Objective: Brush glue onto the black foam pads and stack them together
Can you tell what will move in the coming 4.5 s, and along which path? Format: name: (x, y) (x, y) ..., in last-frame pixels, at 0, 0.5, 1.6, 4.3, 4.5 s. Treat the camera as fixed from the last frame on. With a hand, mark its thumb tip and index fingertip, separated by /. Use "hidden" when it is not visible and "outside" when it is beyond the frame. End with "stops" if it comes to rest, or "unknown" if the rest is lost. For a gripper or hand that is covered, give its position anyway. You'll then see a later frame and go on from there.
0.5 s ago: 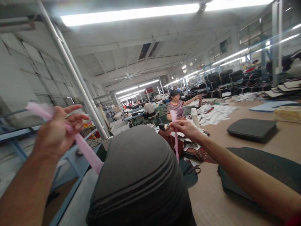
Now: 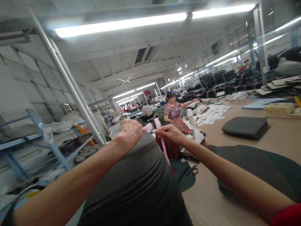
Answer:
pink fabric strip: (155, 130) (145, 131) (153, 128) (154, 131) (150, 133)
left hand: (145, 128)/(138, 133) (149, 127)/(135, 137) (151, 138)/(153, 140) unknown
right hand: (156, 131)/(159, 138) (151, 139)/(156, 145) (151, 133)/(156, 138) (159, 132)/(156, 132) (156, 133)/(155, 135)

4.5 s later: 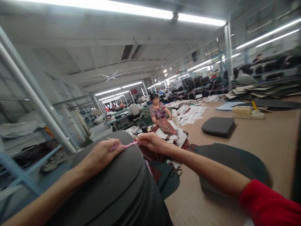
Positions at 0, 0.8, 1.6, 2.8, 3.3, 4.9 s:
pink fabric strip: (130, 144) (124, 148) (104, 161) (83, 181) stops
left hand: (123, 147)/(114, 156) (120, 147)/(111, 157) outside/(75, 213) unknown
right hand: (139, 144)/(138, 146) (129, 137)/(130, 137) (114, 152)/(123, 154) (109, 159)/(116, 160) (115, 155)/(118, 158) (122, 150)/(125, 154)

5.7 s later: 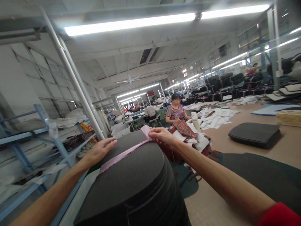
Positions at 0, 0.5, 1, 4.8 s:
pink fabric strip: (127, 152) (125, 152) (128, 151) (151, 133)
left hand: (118, 142)/(118, 142) (133, 131)/(131, 137) unknown
right hand: (149, 136)/(151, 138) (146, 135)/(150, 138) (148, 135)/(150, 137) (155, 128)/(151, 128)

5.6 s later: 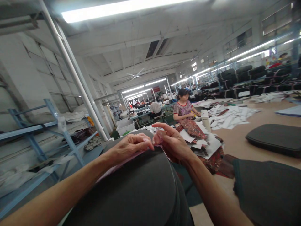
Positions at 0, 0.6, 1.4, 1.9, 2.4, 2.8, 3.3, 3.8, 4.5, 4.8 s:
pink fabric strip: (153, 146) (146, 145) (153, 142) (154, 143) (156, 145) (161, 143) (156, 145) (156, 142) (156, 148) (155, 147)
left hand: (153, 144)/(152, 153) (148, 137)/(148, 147) (147, 136)/(148, 147) (148, 132)/(146, 146) (147, 135)/(147, 146) (162, 125)/(164, 138) (151, 130)/(147, 143) (151, 131)/(147, 142) (147, 136)/(143, 149) (147, 133)/(142, 145)
right hand: (158, 134)/(152, 126) (159, 131)/(157, 127) (165, 128)/(163, 121) (153, 125)/(149, 122) (170, 131)/(166, 124) (174, 130)/(169, 126) (155, 128)/(150, 126) (162, 132)/(158, 128) (167, 135)/(163, 130) (168, 135)/(168, 135)

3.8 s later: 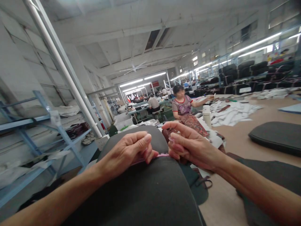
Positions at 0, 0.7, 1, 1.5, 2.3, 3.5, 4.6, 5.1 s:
pink fabric strip: (161, 155) (163, 167) (159, 162) (163, 179) (185, 159) hidden (157, 172) (150, 175)
left hand: (153, 136)/(147, 155) (148, 147)/(141, 170) (147, 140)/(140, 160) (198, 130)/(182, 151) (188, 175)/(171, 166) unknown
right hand: (170, 138)/(163, 132) (180, 144)/(173, 135) (179, 142)/(178, 141) (179, 158)/(183, 168) (184, 155)/(177, 157) (138, 160)/(126, 142) (167, 181)/(175, 184) (171, 203)/(181, 218)

